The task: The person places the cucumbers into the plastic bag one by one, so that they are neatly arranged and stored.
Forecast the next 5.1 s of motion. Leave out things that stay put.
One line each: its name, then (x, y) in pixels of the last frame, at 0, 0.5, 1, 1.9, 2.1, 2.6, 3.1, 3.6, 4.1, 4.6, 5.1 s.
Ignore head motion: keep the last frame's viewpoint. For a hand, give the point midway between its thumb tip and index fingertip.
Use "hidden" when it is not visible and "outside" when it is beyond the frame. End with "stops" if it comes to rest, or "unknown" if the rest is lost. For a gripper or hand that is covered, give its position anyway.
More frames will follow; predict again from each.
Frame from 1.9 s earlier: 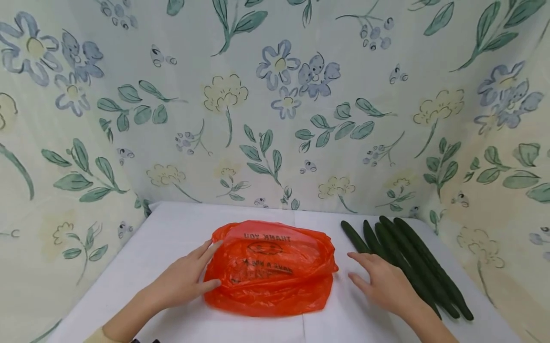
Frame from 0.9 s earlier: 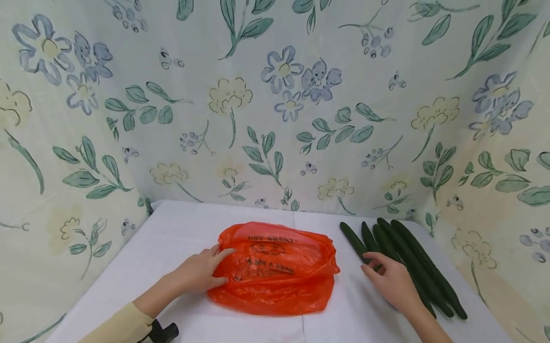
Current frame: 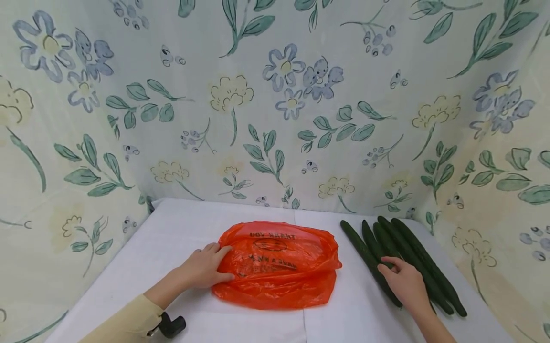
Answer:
long green cucumber: (370, 261) (370, 261) (369, 260) (359, 262) (360, 261) (361, 262) (362, 264) (362, 264) (364, 255) (363, 246) (344, 238)
right hand: (387, 264) (386, 270) (384, 271) (371, 274) (372, 275) (371, 275) (373, 275) (373, 274) (374, 265) (375, 255) (357, 248)

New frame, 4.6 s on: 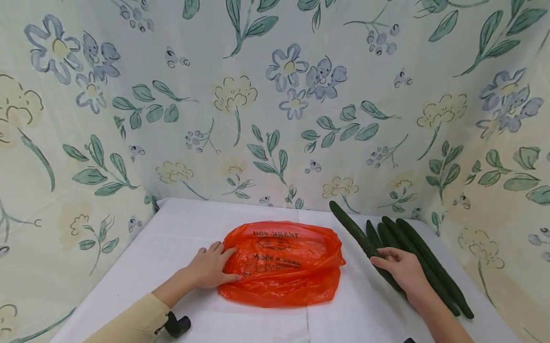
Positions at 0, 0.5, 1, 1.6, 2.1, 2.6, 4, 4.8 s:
long green cucumber: (365, 245) (345, 237) (317, 237) (297, 246) (288, 242) stops
right hand: (379, 255) (361, 248) (335, 247) (314, 252) (300, 248) (302, 248) (325, 254) (327, 247)

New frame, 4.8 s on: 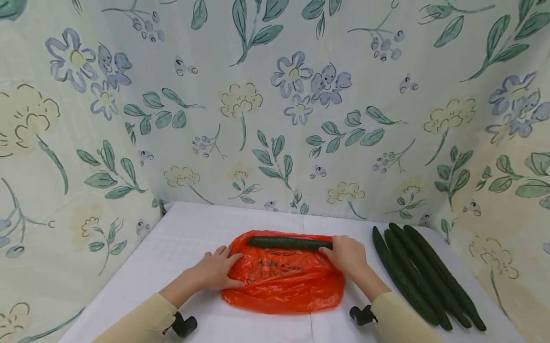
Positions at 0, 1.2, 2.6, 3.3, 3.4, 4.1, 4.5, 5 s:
right hand: (331, 253) (334, 253) (378, 258) (410, 271) (412, 272) (411, 285) (413, 289) (407, 287)

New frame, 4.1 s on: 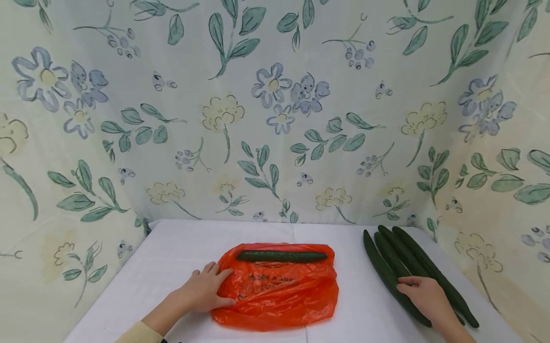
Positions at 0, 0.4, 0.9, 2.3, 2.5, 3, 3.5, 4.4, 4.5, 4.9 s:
curved green cucumber: (390, 280) (390, 281) (388, 283) (364, 277) (364, 276) (362, 277) (351, 274) (328, 268) (326, 265) (317, 260)
right hand: (402, 286) (404, 290) (399, 289) (389, 287) stops

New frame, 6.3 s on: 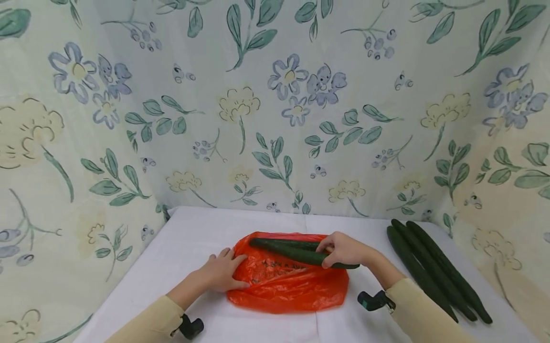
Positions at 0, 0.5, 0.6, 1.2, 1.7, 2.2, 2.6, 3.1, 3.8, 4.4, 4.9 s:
curved green cucumber: (303, 256) (297, 258) (296, 261) (298, 263) (297, 263) (293, 255) stops
right hand: (323, 262) (314, 263) (314, 265) (325, 268) (333, 269) (326, 256) (325, 255) (329, 254) (334, 251) (353, 256) (373, 255)

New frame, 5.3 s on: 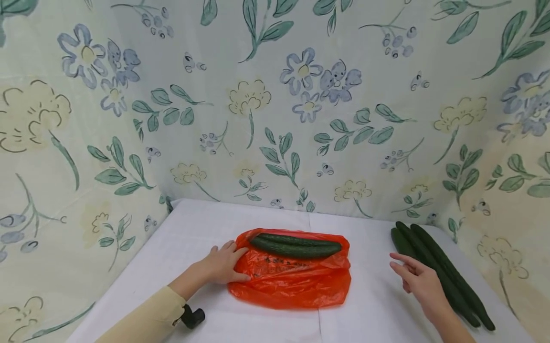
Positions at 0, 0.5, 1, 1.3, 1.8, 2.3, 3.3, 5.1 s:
thick green cucumber: (408, 253) (408, 253) (408, 253) (408, 253) (426, 278) (419, 278) (419, 278) hidden
right hand: (396, 260) (422, 263) (438, 269) (447, 276) (445, 284) (436, 289) (426, 285) unknown

